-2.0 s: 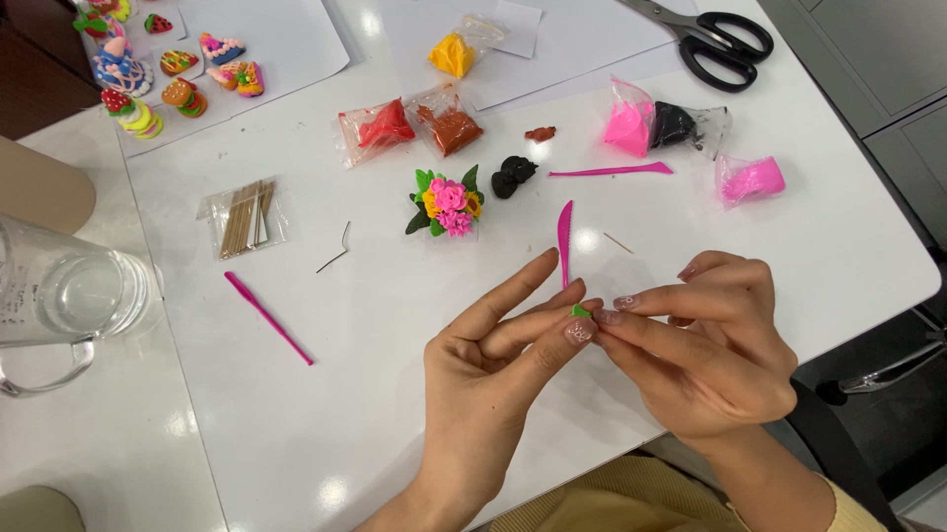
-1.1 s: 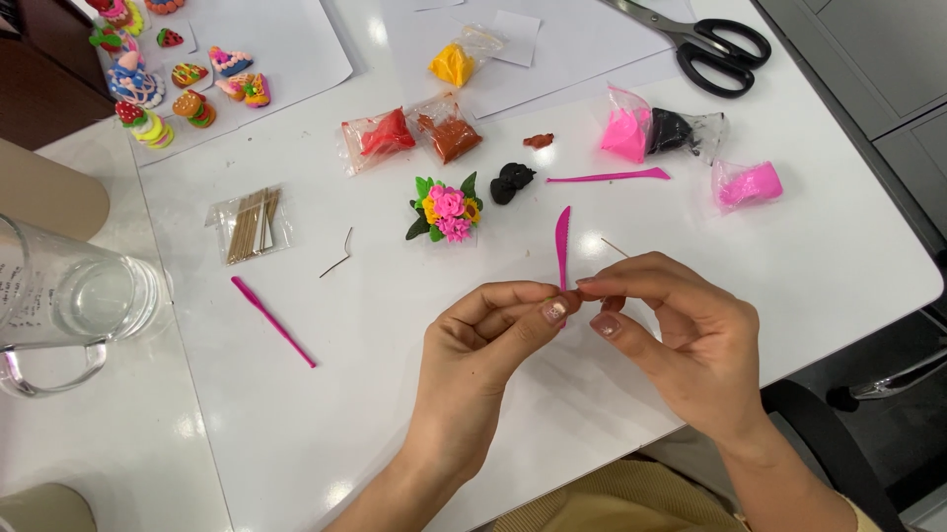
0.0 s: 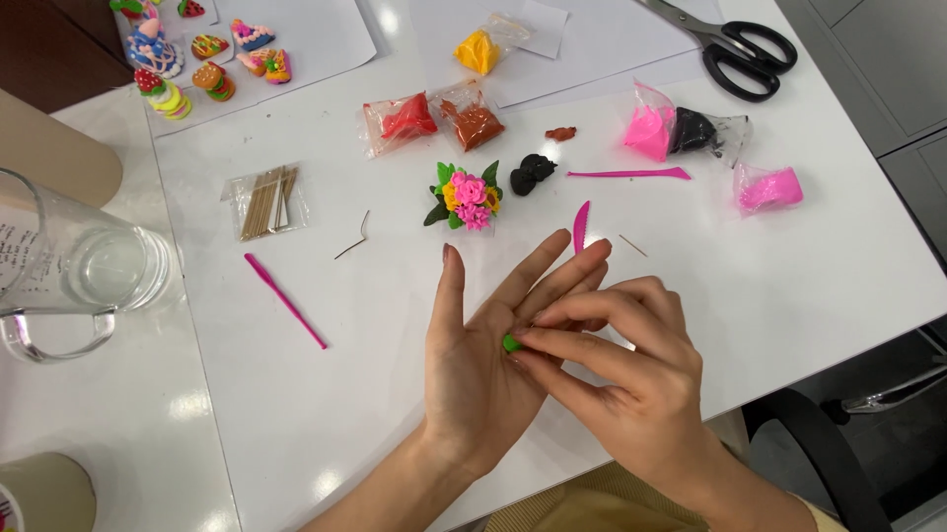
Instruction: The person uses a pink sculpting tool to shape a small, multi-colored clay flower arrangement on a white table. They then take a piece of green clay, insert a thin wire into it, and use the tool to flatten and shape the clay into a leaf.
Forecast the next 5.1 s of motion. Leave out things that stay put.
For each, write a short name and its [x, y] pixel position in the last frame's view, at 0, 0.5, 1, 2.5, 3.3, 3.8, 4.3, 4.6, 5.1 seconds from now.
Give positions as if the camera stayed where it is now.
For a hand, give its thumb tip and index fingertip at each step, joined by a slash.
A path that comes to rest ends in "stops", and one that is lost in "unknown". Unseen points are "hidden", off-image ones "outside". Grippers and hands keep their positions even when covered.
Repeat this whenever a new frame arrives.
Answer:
small green clay piece: [511, 343] hidden hidden [536, 279] [532, 278] [537, 277] stops
left hand: [453, 242]/[576, 231] [417, 240]/[544, 217] [412, 251]/[537, 221] [527, 320]/[544, 301] [524, 323]/[557, 297] [524, 304]/[529, 294] [523, 316]/[532, 314] [517, 314]/[528, 310] [518, 303]/[519, 307]
right hand: [519, 338]/[524, 327] [496, 444]/[495, 352] [521, 445]/[486, 400] [590, 315]/[595, 224] [587, 295]/[549, 269] [554, 309]/[539, 271] [566, 297]/[555, 261] [555, 315]/[548, 274] [582, 299]/[551, 253]

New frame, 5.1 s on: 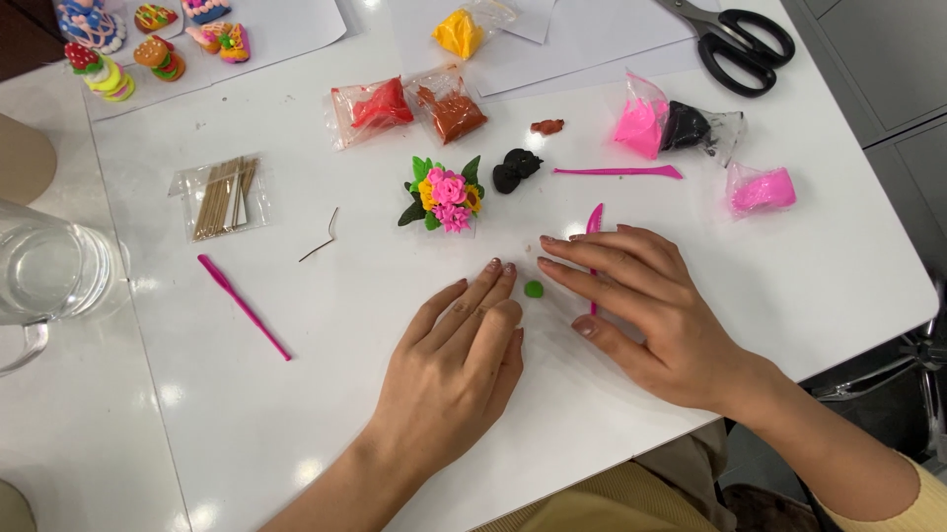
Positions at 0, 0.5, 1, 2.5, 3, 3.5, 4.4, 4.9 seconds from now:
thin pink pointed sculpting tool: [618, 171] [618, 171] [611, 172] [654, 201] [654, 313] [660, 311] [629, 275] [619, 283]
left hand: [508, 319]/[509, 323] [510, 324]/[512, 318] [511, 326]/[532, 321] [294, 256]/[264, 251] [572, 374]/[524, 342] [542, 333]/[533, 292] [491, 297]/[486, 298] [495, 297]/[488, 297]
right hand: [576, 315]/[544, 265] [574, 330]/[540, 276] [616, 156]/[613, 164] [661, 192]/[652, 189] [643, 324]/[611, 318] [619, 313]/[591, 307] [599, 285]/[585, 274] [577, 294]/[588, 283]

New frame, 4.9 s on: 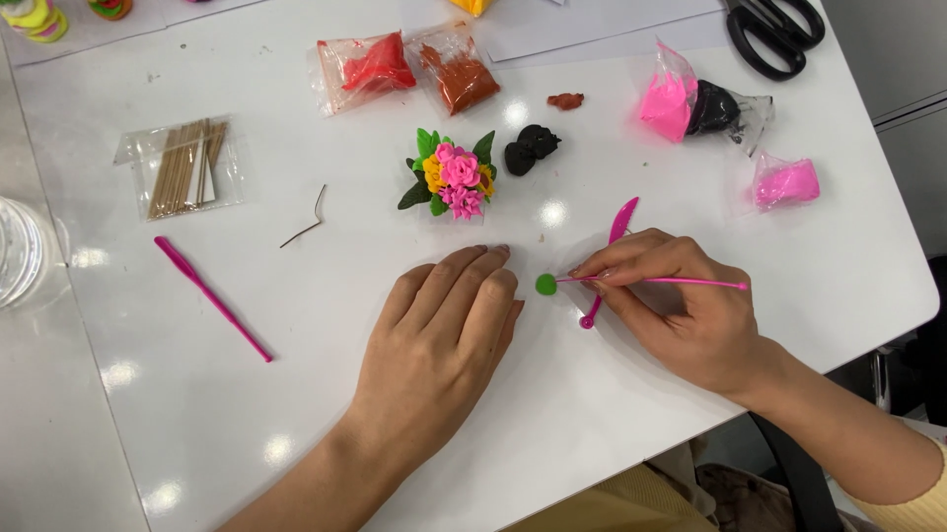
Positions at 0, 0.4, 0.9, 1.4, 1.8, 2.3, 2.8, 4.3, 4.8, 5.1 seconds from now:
left hand: [509, 290]/[501, 290] [500, 291]/[504, 300] [488, 295]/[511, 296] [513, 302]/[528, 325] [511, 303]/[526, 323] [505, 306]/[528, 322] [506, 303]/[529, 323] [489, 302]/[536, 276] [487, 304]/[528, 272] [483, 307]/[538, 263]

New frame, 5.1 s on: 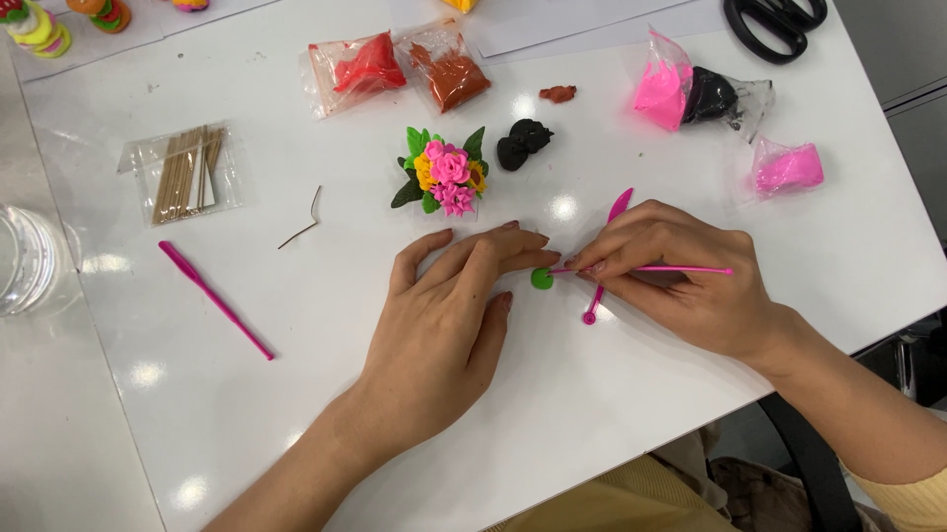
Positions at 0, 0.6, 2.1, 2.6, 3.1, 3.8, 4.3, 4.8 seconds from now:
thin pink pointed sculpting tool: [641, 267] [639, 271] [591, 350] [574, 353] [587, 359] [576, 355] stops
left hand: [478, 302]/[531, 257] [481, 305]/[530, 256] [502, 325]/[515, 269] [496, 327]/[515, 269] [503, 326]/[514, 269] [500, 327]/[514, 268] [500, 327]/[513, 268] [511, 350]/[517, 284]
right hand: [586, 273]/[595, 277] [580, 275]/[596, 276] [561, 313]/[564, 320] [549, 316]/[551, 323] [561, 317]/[562, 325] [552, 319]/[553, 328] stops

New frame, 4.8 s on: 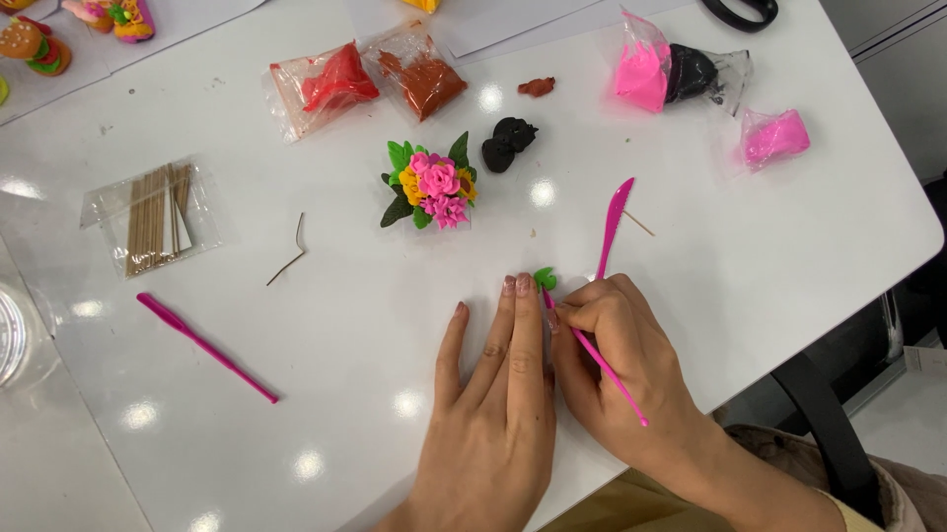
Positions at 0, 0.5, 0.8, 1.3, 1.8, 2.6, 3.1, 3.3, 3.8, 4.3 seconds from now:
thin pink pointed sculpting tool: [595, 356] [598, 360] [664, 311] [659, 299] [658, 294] [649, 308] [645, 318] [652, 311] [646, 318] [645, 319]
pink plastic clay knife: [607, 251] [607, 251] [607, 251] [611, 253] [627, 243] [642, 237] stops
left hand: [527, 361]/[526, 294] [532, 375]/[526, 299] [549, 389]/[567, 315] [662, 378]/[627, 357] [642, 359]/[610, 334] [624, 354]/[603, 325] [617, 358]/[606, 338] stops
right hand: [564, 319]/[569, 334] [557, 321]/[564, 333] [615, 284]/[613, 289] [610, 288]/[600, 286] [604, 281]/[607, 281] [598, 285]/[604, 289] [593, 292]/[601, 298] [594, 286]/[605, 292] [595, 293]/[597, 296] [599, 293]/[598, 299]

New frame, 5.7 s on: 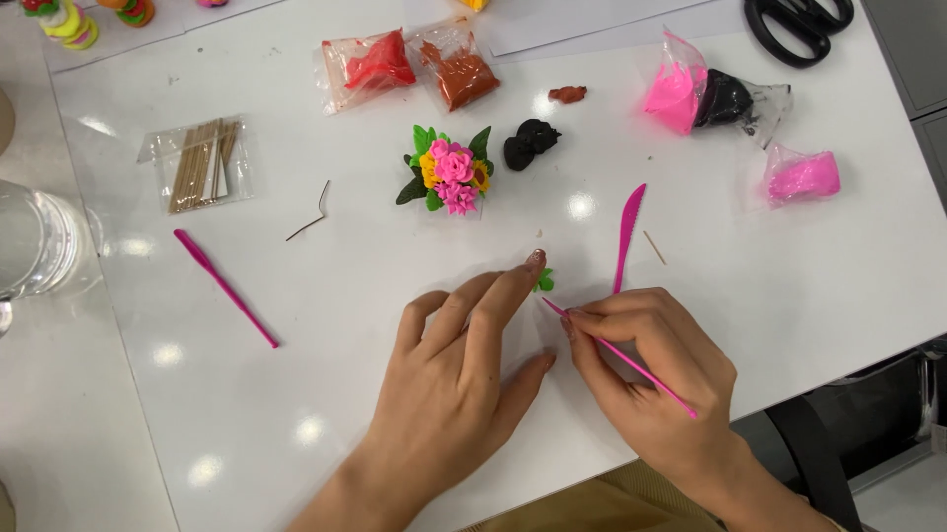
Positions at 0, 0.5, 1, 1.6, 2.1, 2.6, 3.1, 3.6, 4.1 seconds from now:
thin pink pointed sculpting tool: [620, 355] [612, 345] [611, 349] [645, 343] [631, 329] [628, 328] [624, 329] [628, 336] [621, 346]
left hand: [536, 341]/[533, 274] [544, 336]/[543, 276] [542, 334]/[542, 275] [538, 337]/[525, 294] [604, 420]/[553, 349] [602, 412]/[558, 334] [598, 402]/[562, 342] stops
right hand: [580, 313]/[587, 328] [569, 300]/[581, 319] [568, 303]/[577, 319] [600, 298]/[613, 312] [590, 290]/[599, 301] [589, 289]/[593, 300] [587, 295]/[586, 298] [587, 294]/[599, 308] [582, 305]/[591, 317]

